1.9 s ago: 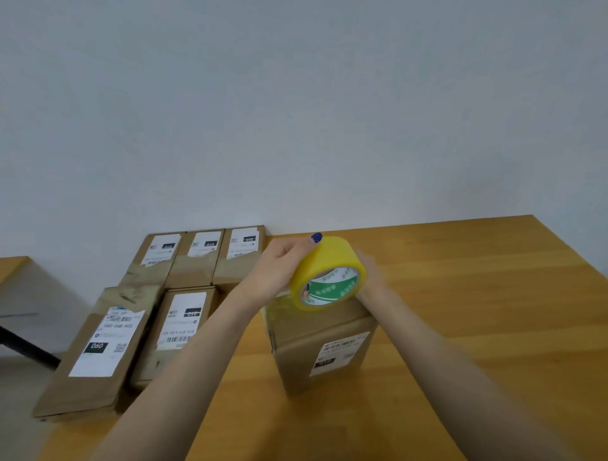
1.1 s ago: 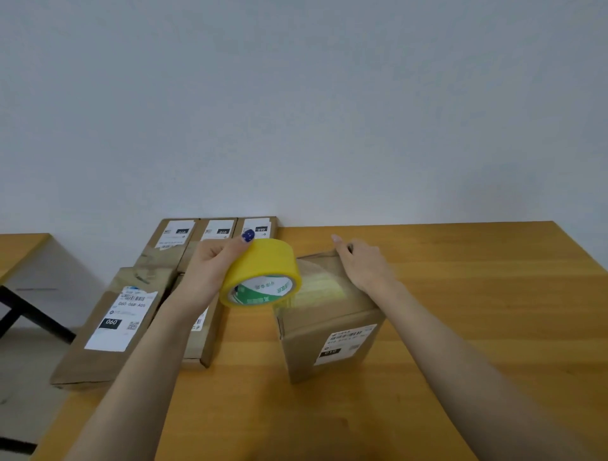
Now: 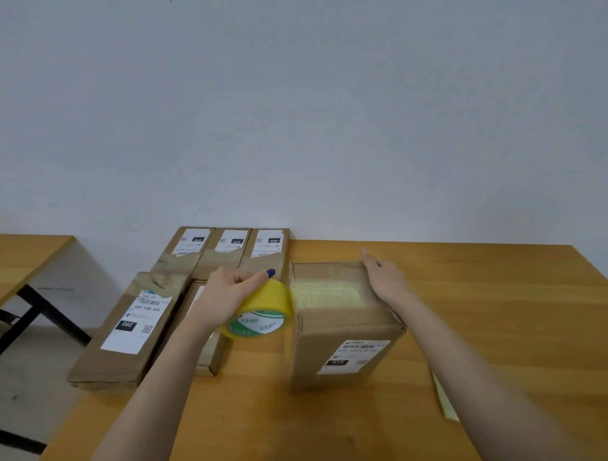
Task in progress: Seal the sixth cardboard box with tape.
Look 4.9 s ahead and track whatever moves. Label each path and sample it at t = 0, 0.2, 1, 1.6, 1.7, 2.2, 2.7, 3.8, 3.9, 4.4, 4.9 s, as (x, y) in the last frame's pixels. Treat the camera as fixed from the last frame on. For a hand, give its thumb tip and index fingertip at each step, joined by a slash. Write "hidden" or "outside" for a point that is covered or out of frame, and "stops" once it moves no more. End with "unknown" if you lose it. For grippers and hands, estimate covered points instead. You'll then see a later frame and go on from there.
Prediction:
tall cardboard box: (342, 323) (331, 330) (357, 352) (341, 352) (339, 350) (346, 349) (343, 335) (338, 337) (338, 336) (328, 336) (340, 336)
yellow tape roll: (257, 310) (285, 286) (391, 302) (380, 302) (381, 300) (339, 304) (267, 297) (215, 315) (216, 316) (252, 336) (255, 342)
left hand: (277, 270)/(245, 296) (308, 238)/(272, 258) (418, 257)/(396, 271) (361, 264)/(359, 270) (367, 259)/(367, 276) (336, 260)/(325, 282) (285, 245)/(264, 275) (222, 274)/(201, 300) (225, 276)/(201, 303) (257, 298)/(248, 325) (257, 302)/(250, 330)
right hand: (363, 247)/(358, 268) (378, 267)/(360, 296) (395, 299)/(389, 303) (388, 298)/(382, 296) (384, 301)/(382, 300) (393, 282)/(388, 291) (393, 280)/(389, 288) (386, 281)/(385, 289) (386, 281)/(386, 289) (333, 283)/(346, 267) (287, 369)/(271, 287)

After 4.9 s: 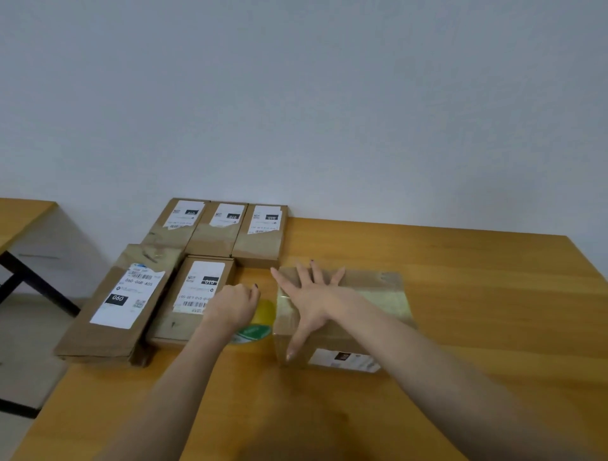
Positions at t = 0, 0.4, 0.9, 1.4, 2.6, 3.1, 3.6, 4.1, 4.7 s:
tall cardboard box: (342, 319) (314, 293) (331, 298) (330, 305) (330, 298) (334, 300) (342, 326) (363, 338) (361, 340)
yellow tape roll: (254, 321) (229, 241) (324, 236) (341, 236) (220, 287) (267, 301) (304, 293) (381, 297) (388, 287)
left hand: (257, 281)/(249, 309) (269, 195)/(234, 221) (358, 213)/(323, 221) (323, 194)/(324, 229) (251, 248)/(221, 270) (281, 266)/(266, 290) (347, 283)/(317, 263) (417, 280)/(382, 282) (385, 258)/(373, 279)
right hand: (287, 350)/(272, 267) (287, 288)/(282, 218) (378, 246)/(382, 226) (357, 238)/(365, 240) (338, 223)/(352, 235) (340, 223)/(362, 228) (393, 268)/(381, 306) (413, 255)/(399, 283) (398, 262)/(402, 282)

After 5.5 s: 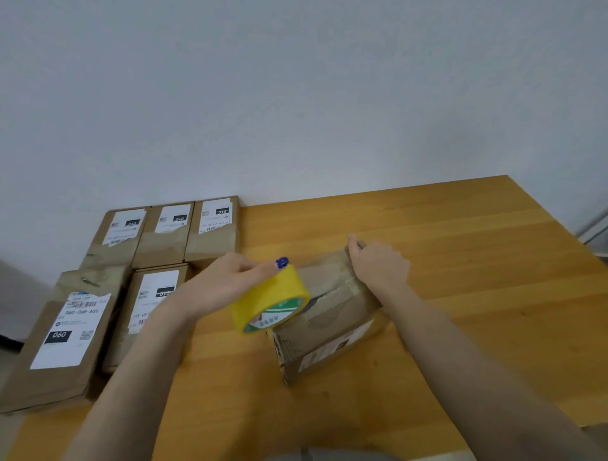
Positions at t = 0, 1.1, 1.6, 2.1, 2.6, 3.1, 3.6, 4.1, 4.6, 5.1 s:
tall cardboard box: (325, 314) (317, 314) (327, 307) (317, 318) (314, 298) (314, 298) (315, 289) (309, 295) (286, 299) (286, 299)
yellow tape roll: (270, 299) (230, 364) (241, 357) (245, 359) (247, 359) (252, 366) (247, 372) (244, 389) (229, 387) (235, 389)
pale yellow utility knife: (400, 339) (400, 339) (400, 339) (400, 339) (400, 339) (421, 313) (244, 247) (241, 257) (199, 333) (225, 355)
left hand: (294, 259)/(254, 292) (252, 320)/(234, 343) (257, 317)/(243, 332) (254, 321)/(243, 330) (253, 319)/(239, 322) (265, 335)/(261, 348) (265, 339)/(263, 351) (265, 344)/(255, 345) (243, 340)/(243, 345) (248, 345)/(247, 349)
right hand: (351, 234)/(365, 269) (347, 233)/(365, 269) (249, 278)/(273, 259) (329, 241)/(348, 254) (404, 287)/(423, 304) (431, 314)/(429, 327) (284, 257)/(279, 270) (286, 258)/(285, 268) (263, 319)/(284, 334) (268, 342)/(292, 349)

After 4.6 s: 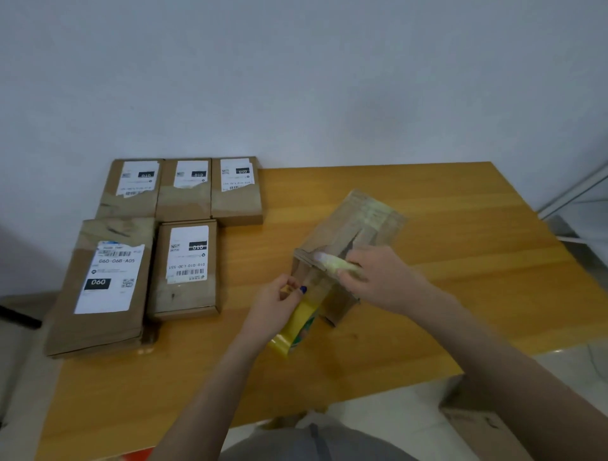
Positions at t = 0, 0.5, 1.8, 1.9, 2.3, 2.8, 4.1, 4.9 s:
yellow tape roll: (295, 325) (298, 327) (299, 331) (299, 332) (297, 334) (268, 344) (262, 268) (327, 212)
pale yellow utility knife: (337, 264) (333, 289) (406, 304) stops
left hand: (304, 287)/(304, 291) (307, 291)/(305, 294) (307, 294)/(304, 297) (310, 292)/(307, 296) (307, 289)/(306, 297) (282, 297)/(282, 303) (280, 274)/(250, 234) (326, 256)/(327, 190)
right hand: (334, 267)/(353, 279) (335, 287)/(355, 292) (379, 230)/(383, 220) (325, 247)/(330, 228) (313, 271)/(322, 238) (314, 273)/(320, 235) (270, 242)/(293, 229) (348, 195)/(347, 204)

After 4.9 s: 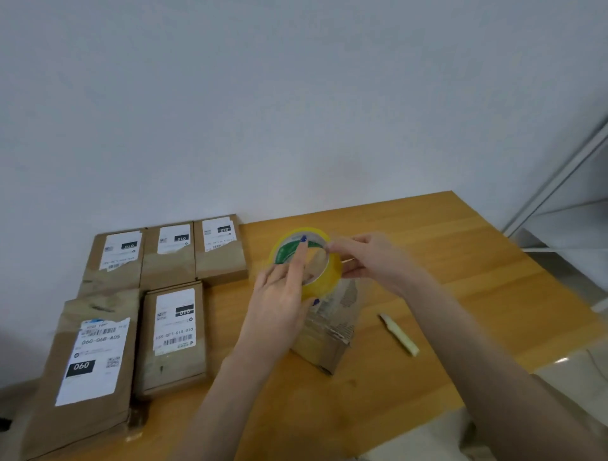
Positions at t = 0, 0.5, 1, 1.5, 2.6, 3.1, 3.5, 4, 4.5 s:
tall cardboard box: (331, 321) (354, 295) (366, 292) (375, 296) (375, 284) (362, 284) (371, 283) (354, 260) (344, 259)
yellow tape roll: (306, 263) (393, 292) (452, 311) (462, 301) stops
left hand: (311, 304)/(303, 243) (314, 304)/(285, 283) (327, 307)/(299, 301) (319, 296)/(323, 292) (370, 283)/(341, 262) (424, 280)/(394, 257) (362, 284)/(336, 264) (302, 298)/(282, 278) (286, 286)/(295, 294)

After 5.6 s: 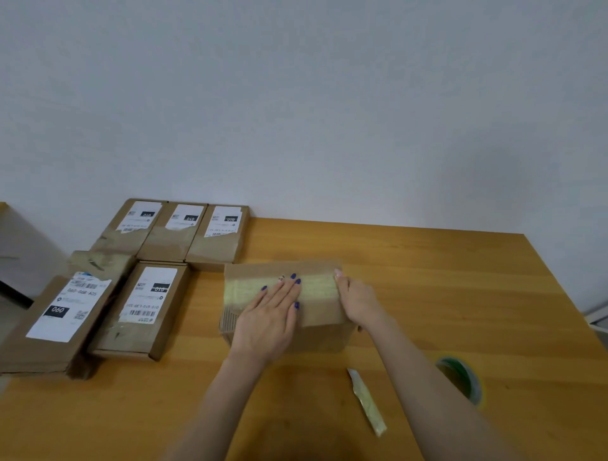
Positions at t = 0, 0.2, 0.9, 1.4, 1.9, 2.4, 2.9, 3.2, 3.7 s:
tall cardboard box: (288, 304) (288, 308) (287, 307) (297, 286) (261, 289) (265, 291) (241, 289) (249, 284) (276, 270)
left hand: (294, 305)/(299, 273) (253, 299)/(256, 271) (232, 276)/(254, 289) (234, 302)/(238, 304) (272, 273)/(241, 247) (330, 322)/(311, 272) (234, 288)/(240, 259) (186, 285)/(178, 260) (236, 320)/(230, 308)
right hand: (339, 269)/(333, 271) (337, 268)/(333, 271) (335, 259)/(324, 284) (325, 251)/(338, 235) (287, 271)/(308, 240) (307, 268)/(315, 258) (319, 303)/(340, 311) (300, 288)/(302, 289) (257, 323)/(257, 293)

